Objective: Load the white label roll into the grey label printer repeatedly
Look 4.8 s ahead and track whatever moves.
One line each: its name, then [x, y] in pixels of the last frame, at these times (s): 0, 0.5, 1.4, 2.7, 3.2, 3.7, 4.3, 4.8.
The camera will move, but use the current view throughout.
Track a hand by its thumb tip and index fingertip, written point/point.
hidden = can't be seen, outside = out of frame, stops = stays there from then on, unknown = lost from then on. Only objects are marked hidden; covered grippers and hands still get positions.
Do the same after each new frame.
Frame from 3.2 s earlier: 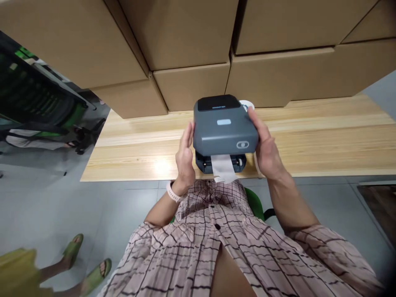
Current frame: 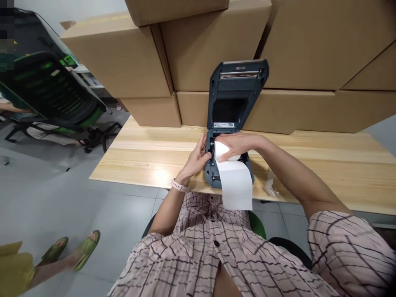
grey label printer: [228, 125] [226, 129] [227, 129] [231, 156] stops
large white label roll: [225, 151] [224, 148] [226, 148] [232, 200] [232, 200] [234, 205] [228, 201] [228, 201]
left hand: [212, 154]/[204, 131] [213, 153]/[207, 132] [220, 162]/[207, 142] [215, 176]/[193, 152] [224, 169]/[202, 149] [233, 206]/[231, 207] [201, 176]/[202, 175] [208, 180]/[202, 159]
right hand: [218, 163]/[218, 150] [226, 182]/[215, 166] [221, 192]/[217, 174] [251, 178]/[238, 164] [254, 182]/[237, 166] [253, 183]/[236, 164] [234, 172]/[227, 168] [256, 183]/[255, 161]

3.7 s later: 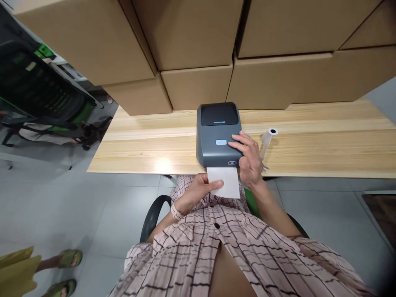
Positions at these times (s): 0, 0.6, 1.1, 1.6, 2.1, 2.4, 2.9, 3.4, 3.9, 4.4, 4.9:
grey label printer: [219, 135] [217, 132] [219, 135] [223, 122] [217, 107] stops
large white label roll: [224, 181] [219, 179] [219, 179] [219, 179] [219, 179] [215, 128] [244, 113] [249, 114] stops
small white paper roll: [271, 134] [271, 134] [271, 134] [271, 134] [271, 134] [271, 134] [271, 134] [271, 134] [271, 131] [214, 137] [214, 139]
left hand: [223, 182]/[223, 184] [192, 157]/[193, 157] [199, 161]/[193, 142] [181, 142]/[192, 118] [205, 130]/[197, 113] [201, 136]/[199, 124] [200, 137]/[204, 127] [200, 137]/[205, 127] [201, 138]/[205, 126] [201, 136]/[201, 122] [202, 136]/[200, 122]
right hand: [241, 158]/[225, 142] [223, 149]/[217, 147] [246, 159]/[245, 137] [256, 139]/[257, 103] [230, 64]/[245, 19] [210, 132]/[206, 118] [245, 131]/[225, 92] [244, 121]/[243, 98] [270, 141]/[265, 135] [209, 140]/[204, 134] [212, 140]/[200, 135]

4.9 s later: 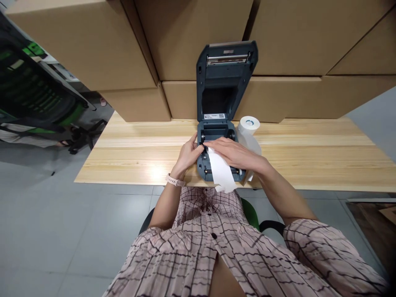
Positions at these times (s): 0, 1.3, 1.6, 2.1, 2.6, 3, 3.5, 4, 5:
grey label printer: [218, 121] [218, 121] [218, 121] [219, 122] [224, 133] [220, 148] [221, 148] [222, 151] [221, 135]
small white paper roll: [216, 153] [218, 150] [220, 150] [220, 150] [220, 150] [220, 150] [220, 150] [223, 186] [218, 151]
left hand: [202, 147]/[200, 132] [208, 143]/[199, 123] [209, 143]/[201, 122] [215, 164]/[206, 140] [217, 180]/[185, 149] [209, 164]/[190, 142] [200, 173]/[194, 167] [232, 186]/[219, 200] [203, 135]/[196, 120]
right hand: [213, 152]/[201, 146] [217, 176]/[210, 165] [217, 177]/[211, 166] [247, 157]/[235, 147] [281, 90]/[246, 80] [236, 164]/[221, 154] [242, 168]/[225, 149] [237, 168]/[219, 155] [263, 62]/[244, 41]

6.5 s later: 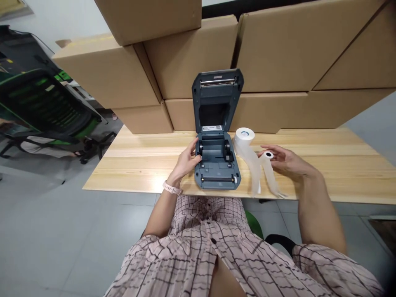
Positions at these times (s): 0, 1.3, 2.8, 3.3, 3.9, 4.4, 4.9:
grey label printer: [216, 134] [216, 130] [214, 133] [216, 135] [217, 156] stops
large white label roll: [244, 138] [213, 153] [215, 151] [219, 201] stops
left hand: [202, 157]/[200, 136] [202, 157]/[200, 137] [213, 171]/[199, 149] [212, 171]/[193, 149] [208, 167]/[194, 149] [209, 169]/[194, 153] [203, 189]/[199, 186]
right hand: [267, 161]/[262, 148] [209, 162]/[207, 150] [227, 177]/[218, 171] [249, 70]/[231, 71] [234, 173]/[226, 169] [230, 175]/[241, 154] [231, 172]/[243, 151]

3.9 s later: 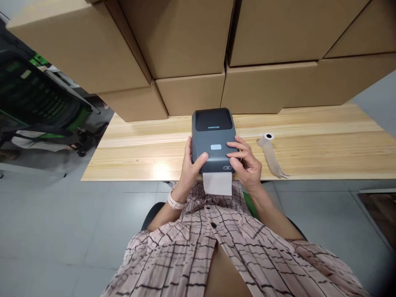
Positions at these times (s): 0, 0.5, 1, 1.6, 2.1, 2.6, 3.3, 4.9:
grey label printer: [214, 140] [214, 141] [215, 140] [214, 142] [215, 140] [213, 121] [213, 113] [213, 116]
large white label roll: [217, 183] [217, 183] [217, 183] [217, 183] [217, 183] [217, 183] [208, 136] [246, 122]
small white paper roll: [267, 139] [267, 139] [267, 139] [267, 139] [267, 139] [267, 139] [267, 139] [277, 136]
left hand: [205, 152]/[190, 135] [206, 154]/[190, 139] [201, 174]/[197, 172] [190, 169]/[194, 182] [195, 163]/[191, 144] [183, 121]/[189, 106] [196, 142]/[199, 132] [196, 143]/[201, 129]
right hand: [232, 157]/[223, 153] [228, 159]/[240, 137] [229, 156]/[242, 133] [219, 155]/[212, 151] [243, 160]/[238, 141] [256, 99]/[258, 62] [207, 144]/[195, 122] [279, 138]/[275, 133]

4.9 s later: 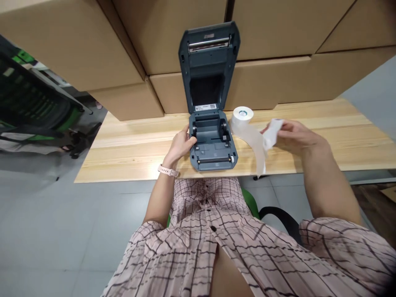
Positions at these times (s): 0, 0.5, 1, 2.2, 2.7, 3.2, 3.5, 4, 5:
grey label printer: [209, 113] [209, 114] [208, 112] [208, 111] [208, 112] [210, 118] [211, 137] stops
small white paper roll: [273, 131] [206, 141] [206, 142] [210, 141] [210, 140] [210, 140] [210, 140] [210, 140] [216, 177]
left hand: [193, 141]/[197, 127] [195, 137]/[193, 126] [196, 137]/[194, 127] [199, 137]/[192, 122] [212, 153]/[189, 130] [208, 167]/[186, 142] [193, 152]/[179, 134] [207, 153]/[187, 134] [216, 176]/[215, 187]
right hand: [274, 133]/[270, 128] [205, 142]/[197, 138] [214, 157]/[202, 150] [230, 165]/[209, 161] [241, 145]/[228, 129] [255, 51]/[223, 60] [223, 153]/[214, 144] [225, 153]/[237, 128] [220, 154]/[210, 146]

